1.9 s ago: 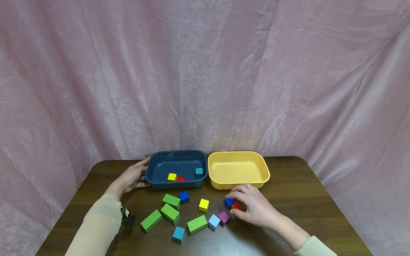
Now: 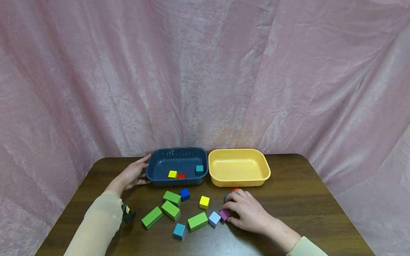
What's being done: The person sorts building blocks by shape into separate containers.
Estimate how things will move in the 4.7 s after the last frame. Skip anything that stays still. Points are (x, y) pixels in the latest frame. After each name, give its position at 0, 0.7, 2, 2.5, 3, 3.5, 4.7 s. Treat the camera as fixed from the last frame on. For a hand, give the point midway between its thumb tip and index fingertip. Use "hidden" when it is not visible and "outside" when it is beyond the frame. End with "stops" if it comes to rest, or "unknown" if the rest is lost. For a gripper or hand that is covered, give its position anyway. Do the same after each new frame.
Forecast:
purple cube: (225, 214) (226, 214) (228, 200) (225, 189) (218, 177) (210, 166) (200, 160)
right hand: (223, 213) (225, 213) (228, 199) (225, 188) (218, 176) (211, 165) (199, 160)

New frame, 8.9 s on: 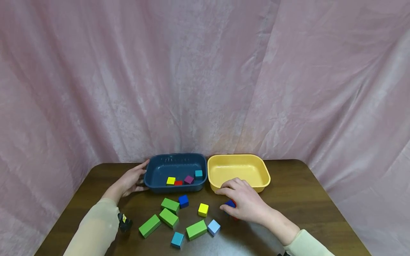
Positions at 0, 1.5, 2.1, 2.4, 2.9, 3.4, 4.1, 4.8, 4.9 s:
pale blue cube: (213, 228) (213, 228) (214, 227) (214, 227) (215, 226) (216, 217) (214, 198) (206, 178) (205, 176)
right hand: (216, 200) (212, 224) (211, 224) (212, 224) (213, 223) (215, 216) (213, 197) (207, 178) (206, 176)

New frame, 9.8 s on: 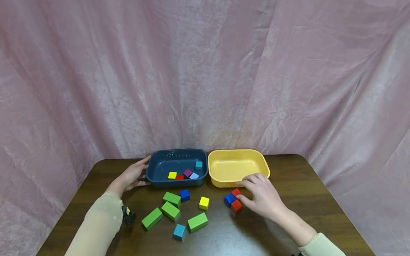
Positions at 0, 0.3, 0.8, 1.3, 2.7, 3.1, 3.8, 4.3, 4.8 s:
red cube: (236, 206) (236, 206) (236, 206) (236, 206) (236, 205) (237, 205) (237, 195) (236, 181) (228, 168)
right hand: (235, 190) (237, 196) (237, 205) (237, 208) (237, 207) (237, 206) (237, 196) (237, 182) (230, 169)

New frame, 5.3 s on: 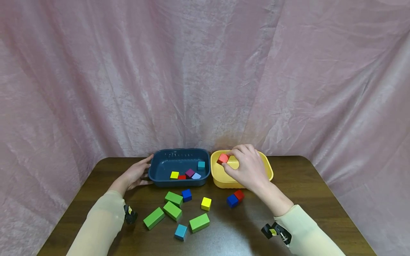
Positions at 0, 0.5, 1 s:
red cube: (223, 159) (216, 154) (212, 153)
right hand: (224, 160) (217, 155) (212, 154)

